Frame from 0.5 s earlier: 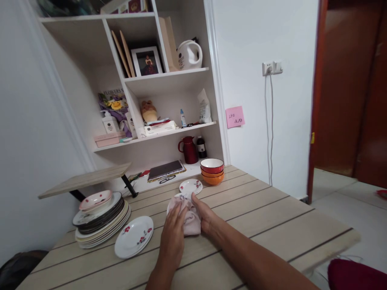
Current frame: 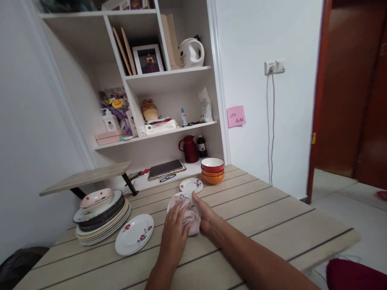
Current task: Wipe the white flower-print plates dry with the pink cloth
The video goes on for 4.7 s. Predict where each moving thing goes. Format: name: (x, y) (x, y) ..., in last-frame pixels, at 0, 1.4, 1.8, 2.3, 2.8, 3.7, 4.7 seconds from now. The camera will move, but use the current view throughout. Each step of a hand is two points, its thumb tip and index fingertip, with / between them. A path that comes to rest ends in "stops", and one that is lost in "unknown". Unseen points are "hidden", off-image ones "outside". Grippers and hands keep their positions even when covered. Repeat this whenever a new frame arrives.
pink cloth: (187, 215) (179, 210) (187, 216) (179, 213) (181, 212) (187, 216) (188, 216)
left hand: (186, 223)/(187, 206) (181, 219)/(184, 208) (188, 224)/(192, 217) (181, 220)/(182, 212) (181, 218)/(181, 210) (190, 226)/(193, 218) (189, 224)/(194, 217)

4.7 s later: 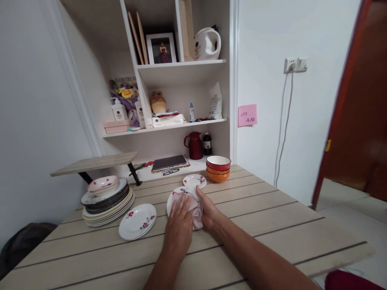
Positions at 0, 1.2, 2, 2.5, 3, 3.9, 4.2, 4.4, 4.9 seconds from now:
pink cloth: (190, 209) (181, 205) (190, 209) (190, 210) (189, 211) (186, 207) (180, 203) (185, 208) (179, 205)
white flower-print plate: (184, 206) (183, 210) (186, 205) (186, 204) (182, 209) (181, 211) (181, 214) (185, 206) (181, 213)
left hand: (191, 217)/(196, 211) (180, 209)/(180, 201) (189, 217)/(192, 209) (188, 216)/(193, 209) (191, 217)/(198, 214) (188, 213)/(192, 208) (179, 209)/(179, 199) (186, 213)/(187, 205) (178, 210)/(177, 199)
right hand: (195, 187)/(180, 198) (191, 189)/(176, 196) (196, 186)/(182, 192) (194, 187)/(185, 191) (189, 191)/(182, 200) (189, 190)/(178, 197) (188, 191)/(176, 195) (195, 187)/(180, 193) (189, 190)/(176, 196)

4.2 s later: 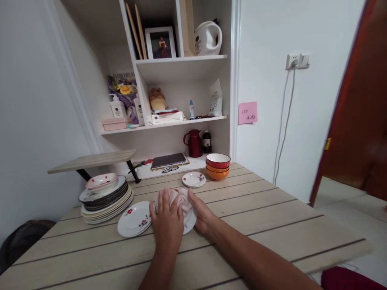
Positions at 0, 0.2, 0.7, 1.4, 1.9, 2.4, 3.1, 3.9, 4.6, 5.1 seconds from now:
pink cloth: (180, 201) (184, 205) (178, 202) (177, 203) (183, 205) (181, 202) (179, 200) (187, 205) stops
white flower-print plate: (180, 211) (184, 203) (181, 210) (183, 205) (181, 207) (183, 206) (180, 213) (182, 206) stops
left hand: (178, 206)/(178, 196) (185, 210)/(186, 202) (177, 207)/(176, 196) (178, 206)/(178, 197) (186, 210)/(188, 202) (185, 210)/(187, 202) (181, 208)/(181, 198) (189, 213)/(193, 208) (189, 214)/(193, 210) (188, 214)/(194, 212)
right hand: (187, 188)/(175, 192) (194, 185)/(179, 191) (189, 188)/(175, 193) (192, 185)/(177, 191) (190, 186)/(176, 193) (193, 185)/(176, 193) (187, 189)/(172, 196) (192, 185)/(179, 194) stops

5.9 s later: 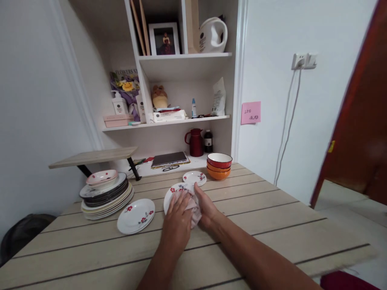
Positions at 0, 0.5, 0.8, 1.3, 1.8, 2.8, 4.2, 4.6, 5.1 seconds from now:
pink cloth: (190, 207) (190, 206) (187, 206) (191, 206) (183, 201) (183, 202) (180, 204) (186, 193) (177, 205)
white flower-print plate: (181, 203) (184, 201) (180, 204) (182, 202) (180, 211) (187, 197) (182, 212) (189, 199) (173, 207)
left hand: (190, 213)/(195, 210) (188, 212)/(191, 207) (189, 211)/(194, 208) (190, 214)/(195, 211) (183, 208)/(185, 200) (181, 207)/(186, 200) (178, 203)/(174, 191) (168, 196)/(168, 187) (173, 201)/(178, 193)
right hand: (193, 183)/(178, 194) (197, 182)/(182, 188) (192, 184)/(178, 192) (194, 183)/(179, 193) (189, 186)/(174, 190) (198, 178)/(182, 183) (184, 192)/(177, 195) (196, 182)/(185, 184) (185, 196)/(189, 183)

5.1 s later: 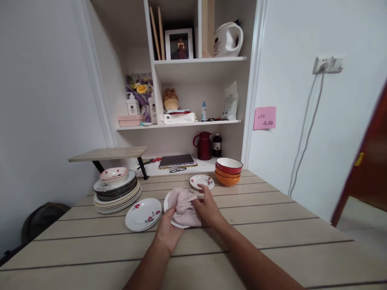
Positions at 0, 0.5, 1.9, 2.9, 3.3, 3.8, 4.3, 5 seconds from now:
white flower-print plate: (180, 209) (184, 212) (187, 216) (182, 210) (187, 217) (181, 209) stops
left hand: (180, 203)/(185, 195) (177, 200)/(188, 198) (172, 200)/(190, 199) (168, 199)/(185, 195) (173, 201)/(191, 200) (167, 200)/(184, 195) stops
right hand: (192, 199)/(197, 186) (181, 219)/(176, 200) (187, 209)/(179, 197) (194, 211)/(184, 200) (187, 217)/(174, 202) (189, 219)/(176, 208) (192, 211)/(184, 202) (192, 213)/(188, 204)

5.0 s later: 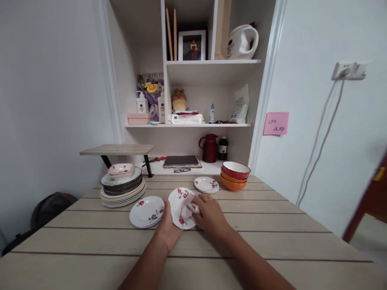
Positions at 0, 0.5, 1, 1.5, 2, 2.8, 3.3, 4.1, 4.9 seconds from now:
pink cloth: (190, 209) (185, 203) (184, 208) (193, 203) (183, 212) (182, 212) (196, 200) (187, 221) (197, 201)
white flower-print plate: (183, 209) (189, 214) (185, 209) (185, 210) (189, 213) (191, 214) (194, 218) (190, 214) (195, 216)
left hand: (170, 198)/(185, 193) (178, 199)/(192, 198) (172, 199)/(188, 196) (173, 199)/(185, 195) (176, 199)/(193, 200) (180, 201)/(195, 201) (180, 200)/(199, 201) (174, 199)/(195, 201) (180, 200)/(197, 200)
right hand: (196, 214)/(192, 205) (192, 211)/(184, 198) (194, 221)/(181, 206) (201, 215)/(191, 202) (190, 224)/(179, 208) (186, 218)/(182, 210) (201, 205)/(194, 192) (188, 223)/(179, 219) (200, 205)/(196, 196)

